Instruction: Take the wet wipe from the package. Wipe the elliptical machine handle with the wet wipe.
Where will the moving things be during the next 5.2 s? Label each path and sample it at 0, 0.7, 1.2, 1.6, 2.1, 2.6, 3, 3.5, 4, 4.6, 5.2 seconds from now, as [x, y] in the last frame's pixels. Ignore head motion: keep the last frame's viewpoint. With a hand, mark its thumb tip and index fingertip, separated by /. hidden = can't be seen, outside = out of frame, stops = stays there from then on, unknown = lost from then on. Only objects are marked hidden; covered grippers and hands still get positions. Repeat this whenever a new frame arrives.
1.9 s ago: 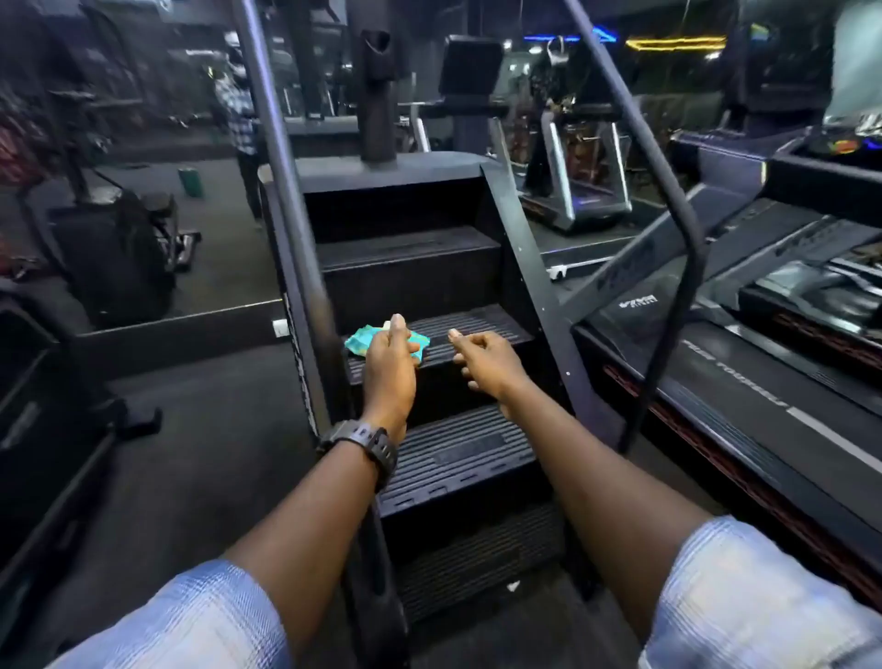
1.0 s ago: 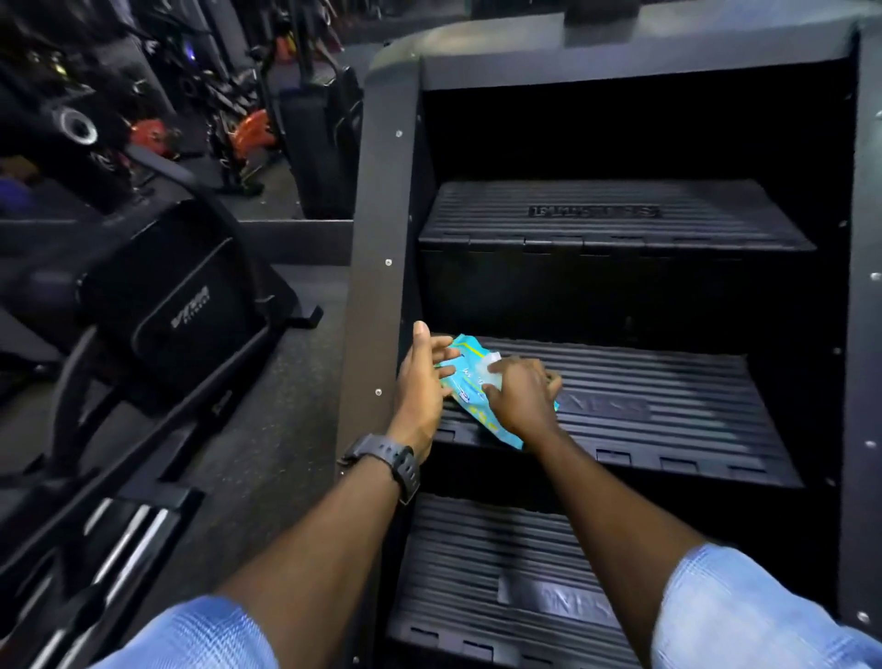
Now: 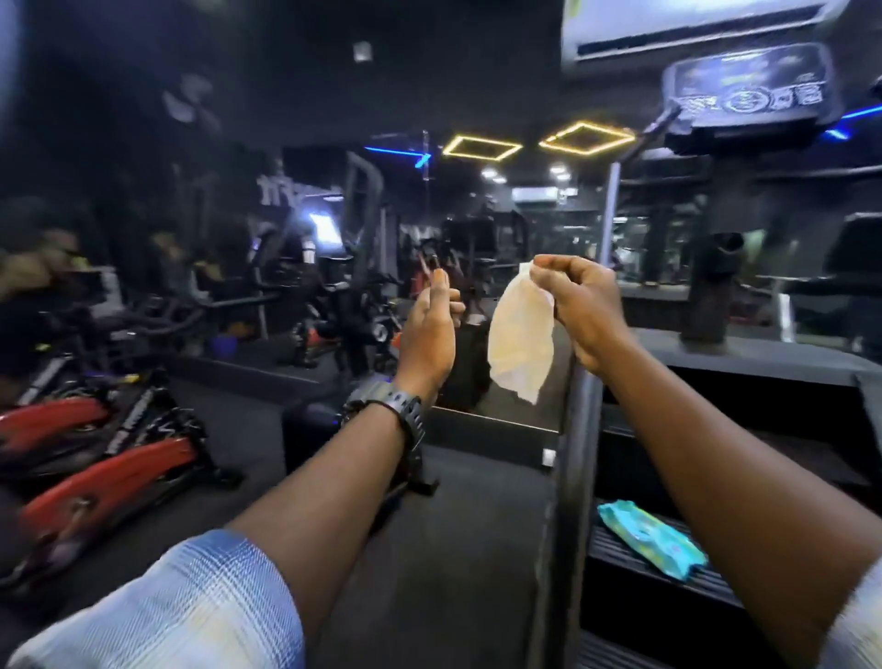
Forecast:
white wet wipe: [521, 335] [359, 273] [365, 253] [360, 232] [352, 209] [358, 215] [359, 206] [363, 190] [361, 175] [341, 173] [344, 158]
left hand: [441, 267]/[466, 298] [260, 244]/[287, 262] [304, 228]/[324, 243] [334, 220]/[347, 225] [343, 211]/[349, 206] [346, 211]/[354, 204] [346, 207]/[352, 199] [348, 209]/[354, 201] [348, 199]/[348, 184] stops
right hand: [530, 272]/[531, 264] [368, 255]/[368, 248] [384, 247]/[376, 232] [353, 247]/[348, 239] [350, 227]/[354, 227] [360, 217]/[357, 209] [363, 209]/[360, 205] [366, 193]/[363, 187] [363, 175]/[360, 174] [344, 170]/[342, 169] [348, 163]/[348, 162]

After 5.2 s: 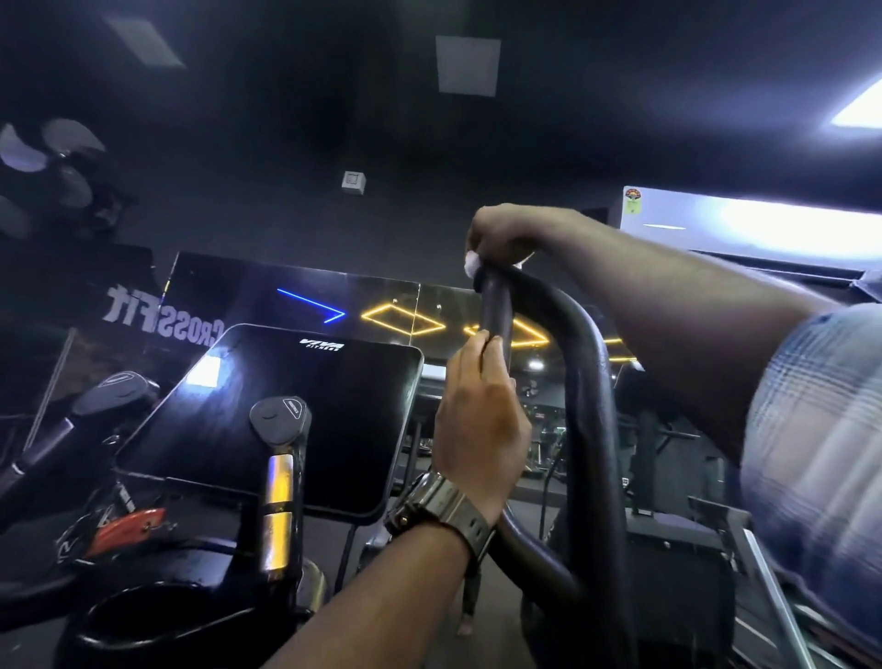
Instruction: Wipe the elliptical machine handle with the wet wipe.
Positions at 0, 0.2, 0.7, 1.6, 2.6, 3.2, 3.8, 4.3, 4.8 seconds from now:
white wet wipe: [473, 263] [475, 287] [477, 281] [490, 360] outside outside outside outside outside
left hand: [509, 382]/[496, 333] [509, 382]/[499, 338] [456, 267]/[466, 285] [456, 328]/[490, 371] [520, 610]/[540, 564] outside outside outside outside
right hand: [482, 277]/[478, 275] [484, 280]/[470, 283] [495, 278]/[478, 278] [516, 353]/[491, 346] outside outside outside outside outside

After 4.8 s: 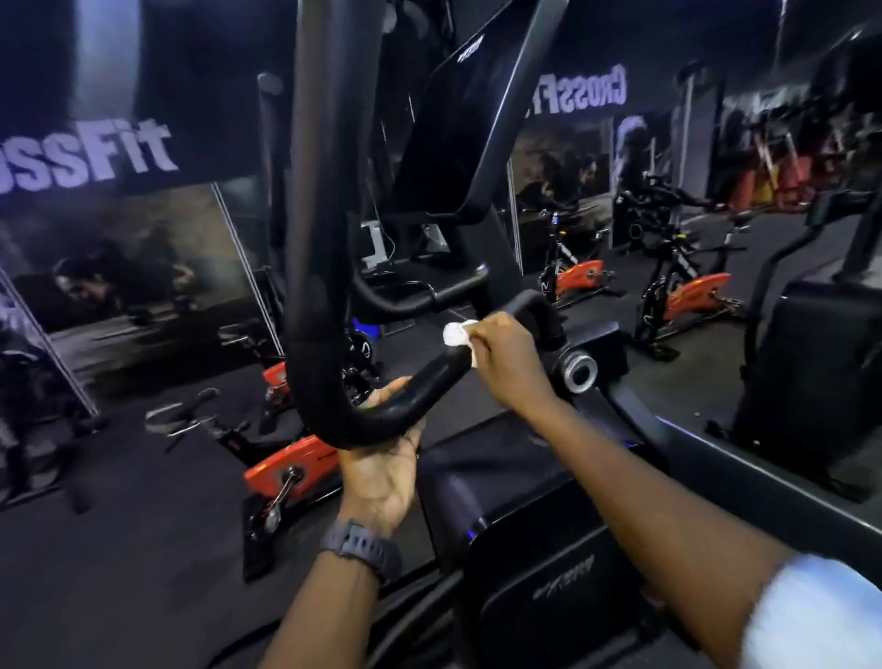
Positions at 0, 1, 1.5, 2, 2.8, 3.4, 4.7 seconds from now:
white wet wipe: [459, 337] [516, 294] [540, 288] [551, 314] [416, 368] [335, 369] [246, 426]
left hand: [389, 390]/[401, 385] [471, 344]/[474, 339] [483, 334]/[473, 323] [479, 338]/[474, 320] [369, 424]/[377, 428] [291, 369]/[287, 359] [144, 227]/[293, 277]
right hand: [475, 337]/[465, 341] [529, 310]/[515, 307] [554, 292]/[544, 297] [561, 315]/[551, 315] [442, 375]/[420, 369] [342, 384]/[328, 331] [283, 402]/[291, 409]

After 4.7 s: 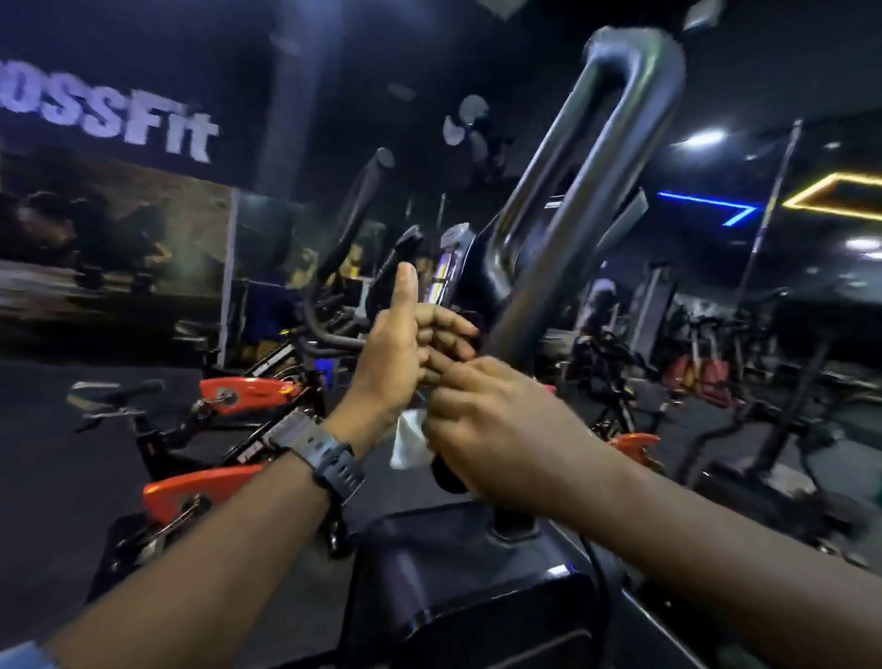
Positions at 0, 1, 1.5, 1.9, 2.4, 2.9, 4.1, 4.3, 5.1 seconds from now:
white wet wipe: [411, 440] [460, 325] [453, 351] [447, 372] [521, 244] [545, 189] [535, 192] [507, 232] [584, 134]
left hand: [406, 266]/[476, 336] [422, 292]/[472, 363] [420, 396]/[434, 432] [414, 361]/[447, 425] [496, 266]/[505, 283] [498, 252]/[520, 268] [496, 249]/[509, 270] [500, 248]/[503, 271] [540, 159]/[555, 111]
right hand: [449, 430]/[455, 438] [476, 349]/[480, 346] [382, 499]/[395, 518] [452, 365]/[459, 363] [535, 247]/[527, 232] [549, 189]/[555, 192] [545, 200]/[547, 192] [519, 237]/[514, 231] [602, 115]/[596, 127]

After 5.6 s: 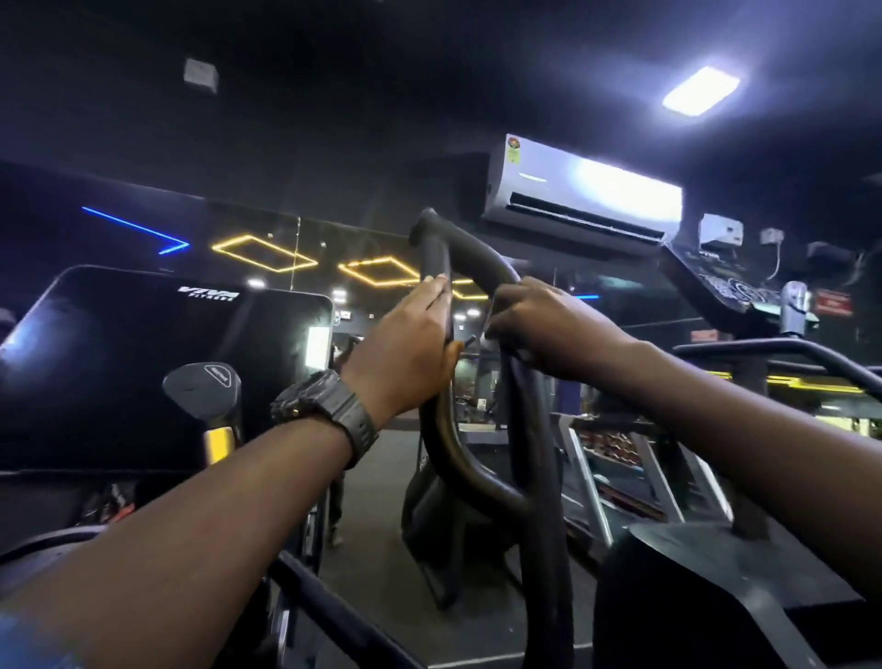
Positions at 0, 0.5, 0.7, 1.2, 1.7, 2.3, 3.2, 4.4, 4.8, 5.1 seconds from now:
white wet wipe: [487, 338] [451, 247] [420, 210] [452, 265] [452, 255] [465, 399] [418, 291] [400, 225] [414, 209] [472, 239]
left hand: [460, 337]/[449, 275] [464, 339]/[443, 300] [467, 337]/[450, 284] [454, 342]/[447, 302] [445, 348]/[450, 329] [468, 418]/[469, 379] [392, 259]/[430, 288] [372, 219]/[401, 226] [382, 214]/[410, 219] [421, 261]/[438, 265]
right hand: [518, 343]/[494, 349] [466, 239]/[448, 237] [433, 203]/[416, 206] [468, 284]/[461, 285] [474, 276]/[461, 273] [478, 404]/[482, 421] [437, 309]/[429, 307] [404, 219]/[411, 223] [427, 204]/[422, 214] [485, 236]/[479, 237]

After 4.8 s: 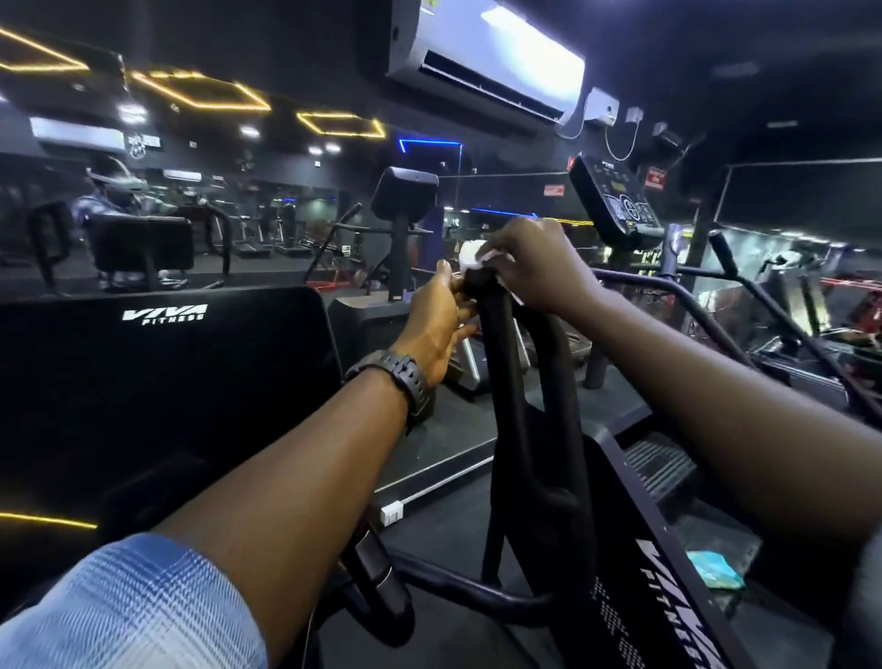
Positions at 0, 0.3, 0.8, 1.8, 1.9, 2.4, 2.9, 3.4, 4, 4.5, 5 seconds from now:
white wet wipe: [475, 255] [529, 288] [568, 346] [495, 450] [501, 464] [326, 500] [320, 511] [369, 507] [385, 581] [381, 567] [403, 617]
left hand: [444, 265]/[485, 282] [491, 321]/[505, 322] [498, 358]/[507, 352] [465, 416]/[510, 439] [468, 419]/[503, 443] [270, 432]/[317, 458] [280, 486]/[318, 504] [281, 505]/[310, 474] [325, 548]/[354, 538] [359, 568]/[372, 561] [373, 585]/[372, 566]
right hand: [496, 259]/[482, 260] [547, 293]/[534, 285] [576, 345]/[570, 337] [518, 478]/[498, 466] [525, 496]/[506, 485] [325, 516]/[319, 491] [336, 537]/[324, 523] [369, 498]/[369, 501] [377, 607]/[391, 609] [366, 596]/[387, 581] [387, 637]/[416, 609]

